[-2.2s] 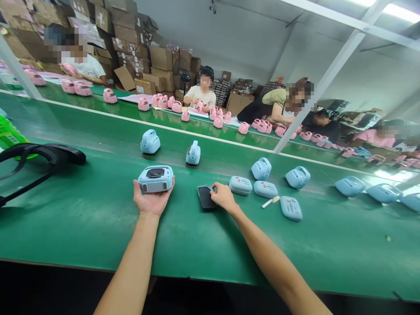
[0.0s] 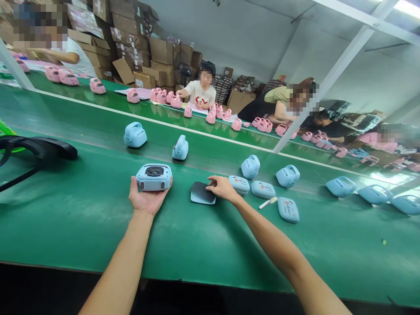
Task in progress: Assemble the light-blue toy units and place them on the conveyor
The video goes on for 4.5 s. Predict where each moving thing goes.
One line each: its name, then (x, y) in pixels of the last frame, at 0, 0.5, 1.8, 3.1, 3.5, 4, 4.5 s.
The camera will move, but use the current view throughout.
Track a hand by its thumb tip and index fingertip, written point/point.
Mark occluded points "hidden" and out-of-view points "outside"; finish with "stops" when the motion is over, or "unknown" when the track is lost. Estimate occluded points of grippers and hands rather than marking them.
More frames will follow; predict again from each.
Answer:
light-blue toy speaker body with handle: (154, 177) (153, 177) (161, 182) (177, 188) (183, 191) stops
light-blue printed front cover: (203, 193) (206, 196) (201, 187) (183, 189) (186, 193) stops
left hand: (132, 175)/(147, 170) (132, 176)/(149, 170) (136, 174)/(155, 169) (175, 181)/(177, 178) (181, 183)/(184, 180) (181, 187)/(180, 177) (177, 181)/(184, 180)
right hand: (207, 188)/(205, 182) (207, 187)/(208, 188) (200, 185)/(200, 180) (180, 211)/(176, 176) (184, 217)/(180, 179) (179, 219)/(181, 182) (188, 203)/(180, 179)

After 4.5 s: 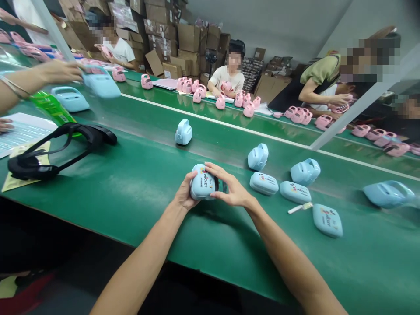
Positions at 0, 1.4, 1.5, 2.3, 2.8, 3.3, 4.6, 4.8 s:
light-blue printed front cover: (205, 185) (212, 177) (211, 178) (209, 182) (212, 183) (212, 182) (206, 178) (205, 178)
left hand: (199, 171)/(205, 170) (212, 189)/(202, 167) (211, 189)/(201, 167) (206, 173)/(198, 169) (214, 175)/(201, 168) (214, 174)/(203, 168) (189, 170)/(197, 176) (189, 171)/(197, 177)
right hand: (209, 196)/(202, 170) (212, 187)/(206, 176) (214, 183)/(207, 174) (206, 203)/(206, 167) (208, 204)/(208, 168) (210, 204)/(208, 168) (210, 190)/(211, 169) (224, 174)/(209, 174)

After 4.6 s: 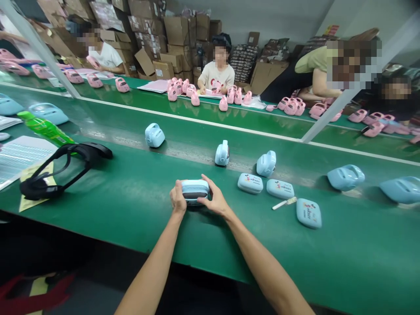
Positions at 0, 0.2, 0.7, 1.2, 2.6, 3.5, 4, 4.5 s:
light-blue toy speaker body with handle: (194, 192) (194, 193) (194, 191) (190, 158) (183, 138) stops
light-blue toy speaker body with handle: (222, 153) (222, 153) (222, 153) (222, 153) (195, 185) (193, 187) (193, 189) (190, 186)
light-blue printed front cover: (194, 186) (194, 185) (194, 185) (187, 162) (179, 139) stops
light-blue printed front cover: (250, 181) (250, 181) (250, 181) (250, 181) (250, 181) (198, 186) (192, 189) (186, 186)
left hand: (178, 179)/(188, 183) (178, 180)/(188, 183) (175, 182)/(189, 184) (161, 174)/(163, 172) (174, 176)/(191, 170) (192, 187)/(188, 177) (186, 186)/(189, 180) (180, 183)/(188, 177)
right hand: (198, 197)/(200, 175) (210, 181)/(199, 180) (214, 179)/(199, 184) (195, 154)/(195, 157) (217, 173)/(216, 169) (198, 192)/(202, 178) (204, 190)/(200, 178) (209, 184)/(207, 174)

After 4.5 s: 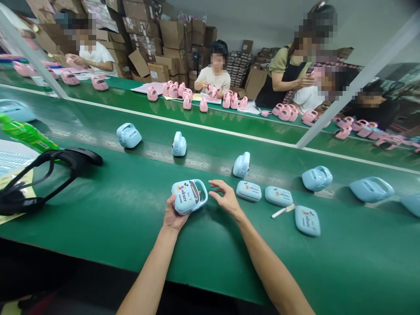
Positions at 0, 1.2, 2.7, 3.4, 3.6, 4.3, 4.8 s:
light-blue toy speaker body with handle: (189, 196) (192, 203) (196, 202) (201, 191) (195, 200) (192, 203) (241, 167)
light-blue printed front cover: (185, 196) (193, 205) (200, 203) (198, 195) (195, 193) (193, 195) (237, 171)
left hand: (177, 193)/(186, 185) (190, 201)/(187, 188) (199, 198)/(191, 189) (190, 192)/(185, 185) (180, 183)/(188, 187) (175, 185)/(187, 187) (191, 179)/(192, 178)
right hand: (208, 193)/(206, 182) (193, 230)/(189, 191) (198, 226)/(193, 192) (201, 200)/(209, 178) (196, 210)/(204, 181) (212, 186)/(200, 187) (249, 160)/(244, 164)

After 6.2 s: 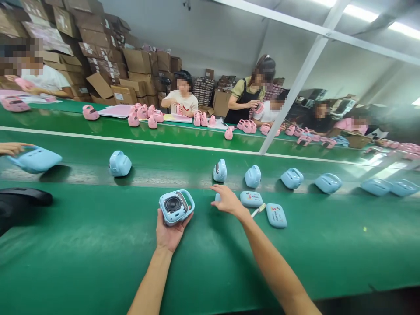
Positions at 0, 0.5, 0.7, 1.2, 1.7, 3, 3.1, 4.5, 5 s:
light-blue toy speaker body with handle: (176, 207) (176, 210) (174, 213) (173, 215) (176, 216) (174, 220) (174, 220) (179, 223) (180, 219)
light-blue printed front cover: (219, 198) (216, 189) (194, 202) (178, 216) (173, 216) (179, 221) (179, 222) (179, 216) (180, 212)
left hand: (161, 209)/(173, 200) (169, 209)/(170, 205) (174, 210)/(169, 203) (174, 212)/(172, 206) (170, 213)/(175, 207) (183, 215)/(173, 206) (182, 215)/(173, 207) (165, 208)/(178, 211) (162, 209)/(175, 209)
right hand: (212, 205)/(208, 190) (219, 193)/(217, 186) (202, 196)/(198, 192) (183, 233)/(179, 201) (187, 221)/(182, 197) (186, 240)/(174, 208) (185, 241)/(173, 208) (189, 218)/(187, 202) (201, 200)/(187, 207)

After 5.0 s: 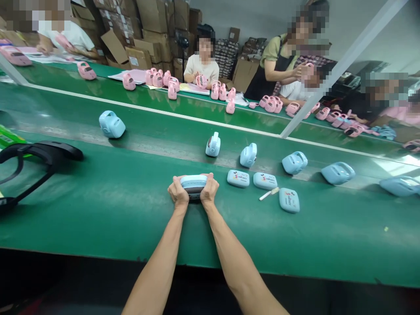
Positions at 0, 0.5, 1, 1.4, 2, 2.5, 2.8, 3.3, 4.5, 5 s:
light-blue toy speaker body with handle: (194, 186) (179, 148) (175, 132) stops
light-blue toy speaker body with handle: (248, 156) (248, 156) (248, 156) (248, 156) (205, 180) (191, 179) (186, 184) (183, 188) (185, 190) (187, 189)
light-blue printed front cover: (194, 180) (176, 152) (170, 135) stops
light-blue printed front cover: (238, 178) (238, 178) (238, 178) (238, 178) (238, 178) (234, 175) (227, 175) (190, 187) (191, 192) (188, 192)
left hand: (175, 177)/(187, 179) (155, 172)/(157, 169) (158, 174)/(156, 171) (163, 174)/(159, 171) (202, 184)/(197, 168) (175, 182)/(183, 172) (174, 179)/(181, 173) (182, 184)/(182, 176) (185, 186)/(186, 179) (182, 185)/(186, 181)
right hand: (212, 174)/(198, 179) (190, 147)/(189, 153) (185, 144)/(188, 137) (238, 145)/(243, 138) (213, 167)/(211, 158) (235, 184)/(235, 170) (224, 176)/(221, 172) (183, 192)/(189, 174) (190, 212)/(183, 181) (191, 206)/(184, 180)

